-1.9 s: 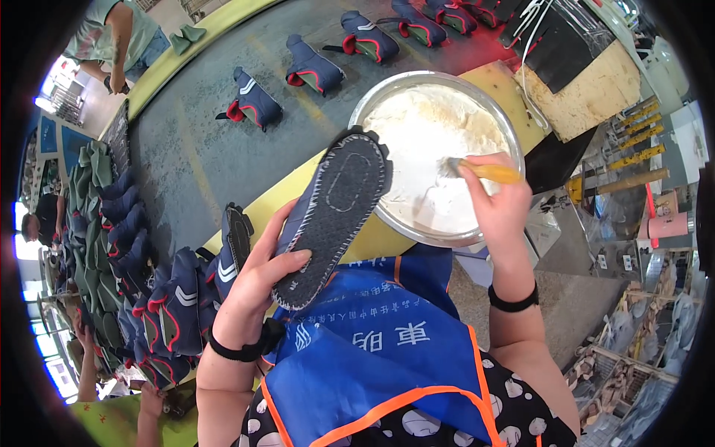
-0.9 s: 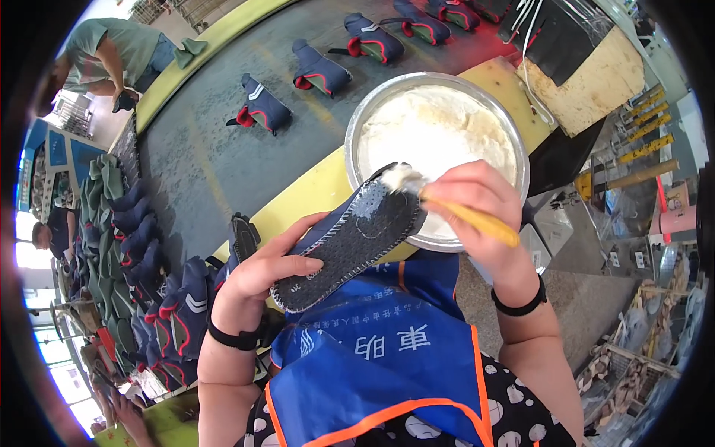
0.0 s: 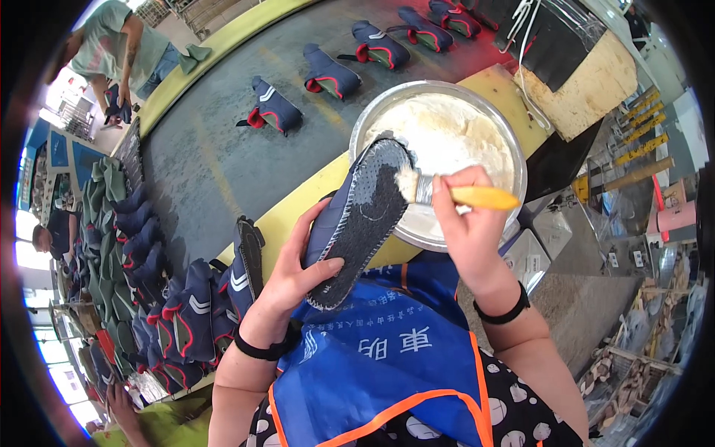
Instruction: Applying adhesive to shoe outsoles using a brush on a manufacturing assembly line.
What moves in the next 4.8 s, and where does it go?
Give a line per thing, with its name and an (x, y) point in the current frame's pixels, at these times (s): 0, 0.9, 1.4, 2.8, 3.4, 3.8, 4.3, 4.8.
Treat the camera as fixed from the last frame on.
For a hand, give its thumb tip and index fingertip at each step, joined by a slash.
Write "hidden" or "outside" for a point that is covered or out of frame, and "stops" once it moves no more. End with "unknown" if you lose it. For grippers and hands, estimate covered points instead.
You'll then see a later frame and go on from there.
yellow-handled glue brush: (456, 193) (468, 167) (517, 159) (479, 164) (453, 177) (476, 171) (437, 198) (452, 183)
navy shoe with red trim: (357, 223) (356, 243) (271, 186) (252, 126) stops
navy shoe with white chevrons: (245, 263) (245, 263) hidden (268, 265) (290, 257) (347, 238) (357, 246) (354, 251)
left hand: (342, 264)/(330, 203) (324, 278)/(339, 224) (248, 212)/(280, 187) (278, 293)/(251, 262) (286, 288)/(281, 251) (331, 263)/(332, 222) (341, 269)/(345, 228) (333, 280)/(340, 232)
right hand: (435, 182)/(442, 188) (431, 170)/(439, 156) (497, 158)/(500, 150) (473, 158)/(472, 154) (441, 181)/(448, 175) (463, 170)/(469, 159) (424, 198)/(421, 187) (432, 180)/(439, 174)

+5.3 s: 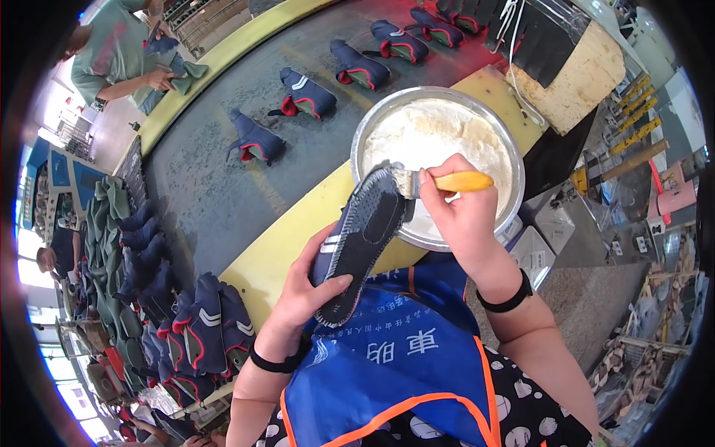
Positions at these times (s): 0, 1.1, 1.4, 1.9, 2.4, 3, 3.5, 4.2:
yellow-handled glue brush: (442, 182) (426, 195) (422, 190) (505, 157) (527, 155) (518, 148) (522, 140) (505, 147)
navy shoe with white chevrons: (360, 244) (364, 260) (364, 263) (258, 214) (215, 160) (230, 163) (248, 157) (248, 157)
left hand: (350, 279)/(339, 227) (342, 284)/(363, 242) (336, 282)/(358, 246) (247, 228)/(269, 215) (229, 170)/(198, 169) (249, 173)/(217, 171) (160, 203)/(153, 219) (132, 251)/(137, 251)
right hand: (422, 175)/(434, 182) (394, 203)/(398, 191) (401, 208)/(401, 196) (492, 159)/(492, 152) (515, 152)/(513, 149) (508, 147)/(507, 143) (506, 136)/(514, 137) (494, 146)/(492, 138)

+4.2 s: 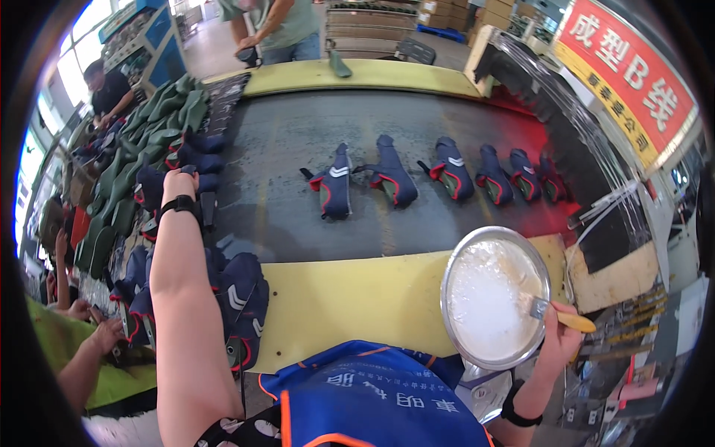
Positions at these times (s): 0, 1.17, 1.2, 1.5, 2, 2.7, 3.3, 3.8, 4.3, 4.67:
yellow-handled glue brush: (556, 314) (535, 325) (534, 324) (527, 316) (525, 318) (530, 319) (508, 333) (519, 323) (512, 321) (498, 330)
navy shoe with red trim: (162, 182) (348, 293) (350, 292) (351, 288) (354, 290) (436, 328) (434, 338) (432, 340) (432, 324) (436, 315)
left hand: (178, 164)/(182, 168) (325, 358)/(334, 314) (329, 363)/(334, 319) (338, 336)/(328, 297) (340, 314)/(319, 276) (409, 346)/(420, 301) (408, 345)/(421, 316) (398, 357)/(418, 313) (407, 352)/(416, 298) (409, 348)/(415, 293)
right hand: (550, 310)/(552, 304) (525, 321)/(530, 315) (525, 320)/(529, 315) (517, 312)/(521, 307) (515, 316)/(521, 313) (522, 314)/(528, 311) (500, 330)/(504, 321) (504, 317)/(511, 318) (503, 309)/(503, 317) (488, 319)/(492, 329)

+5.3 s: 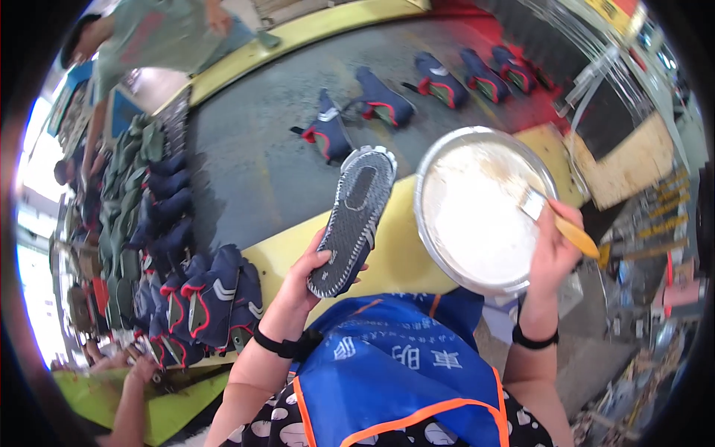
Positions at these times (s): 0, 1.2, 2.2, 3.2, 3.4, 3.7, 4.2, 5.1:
yellow-handled glue brush: (556, 223) (562, 222) (553, 229) (546, 229) (547, 227) (546, 226) (538, 223) (534, 224)
navy shoe with red trim: (352, 221) (322, 124) stops
navy shoe with white chevrons: (218, 296) (218, 296) (216, 275) (340, 254) stops
left hand: (327, 254)/(347, 225) (336, 204)/(323, 185) (228, 312)/(197, 256) (347, 298)/(318, 249) (350, 300)/(319, 251) (351, 297)/(318, 247) (349, 297)/(318, 250) (338, 280)/(324, 246)
right hand: (544, 211)/(553, 201) (564, 214)/(559, 214) (551, 219)/(551, 216) (558, 220)/(552, 217) (558, 220)/(551, 218) (553, 216)/(547, 213) (547, 214)/(543, 211) (538, 218)/(535, 214)

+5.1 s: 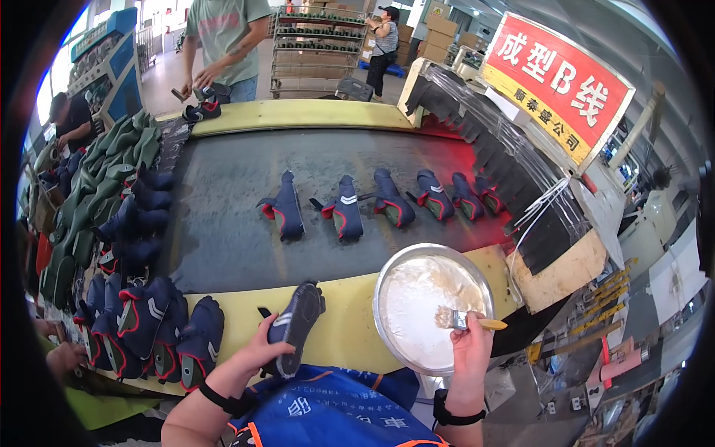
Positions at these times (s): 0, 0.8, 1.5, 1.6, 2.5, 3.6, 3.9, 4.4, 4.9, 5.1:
yellow-handled glue brush: (469, 321) (445, 315) (434, 351) (434, 339) (452, 323) (458, 320) (452, 327) (480, 313) (501, 322) (503, 327)
navy shoe with white chevrons: (295, 327) (337, 334) (368, 343) (364, 344) (364, 349) (365, 349) (360, 353) (321, 310) (268, 219) (267, 213)
left hand: (292, 345)/(282, 314) (330, 359)/(332, 317) (364, 350)/(373, 324) (362, 351)/(369, 326) (344, 361)/(358, 330) (343, 368)/(359, 325) (335, 358)/(357, 335) (294, 329)/(307, 302) (274, 218)/(264, 215) (279, 232)/(259, 208)
right hand: (473, 316)/(471, 313) (437, 316)/(446, 314) (427, 353)/(426, 343) (428, 342)/(428, 334) (441, 316)/(447, 319) (440, 308)/(449, 309) (433, 324)/(442, 316) (467, 310)/(472, 304) (494, 319)/(495, 316) (497, 323)/(497, 320)

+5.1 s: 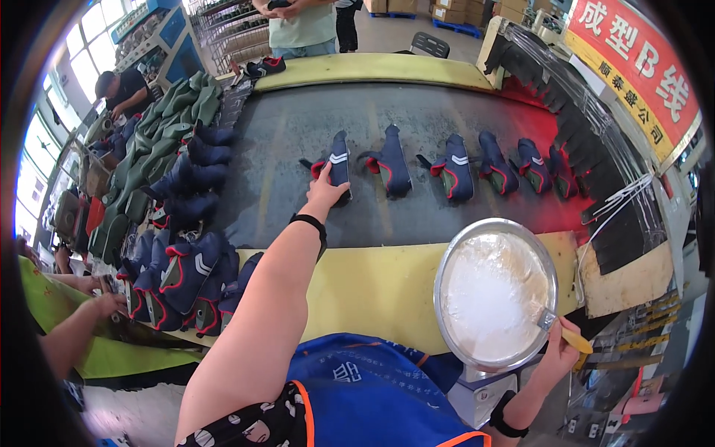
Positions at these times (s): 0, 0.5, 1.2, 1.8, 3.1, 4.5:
yellow-handled glue brush: (562, 331) (569, 323) (561, 321) (563, 321) (538, 321) (501, 342)
navy shoe with white chevrons: (334, 168) (357, 164) stops
navy shoe with red trim: hidden (175, 177) (187, 174) (290, 207) (367, 293) (412, 329)
left hand: (346, 188)/(326, 162) (237, 152)/(222, 159) (169, 170)/(165, 176) (254, 185)/(257, 189) (345, 312)/(349, 300) (392, 326)/(407, 322)
right hand: (557, 325)/(558, 321) (561, 312)/(564, 311) (559, 311)/(564, 306) (555, 313)/(559, 307) (527, 319)/(534, 314) (485, 337)/(496, 330)

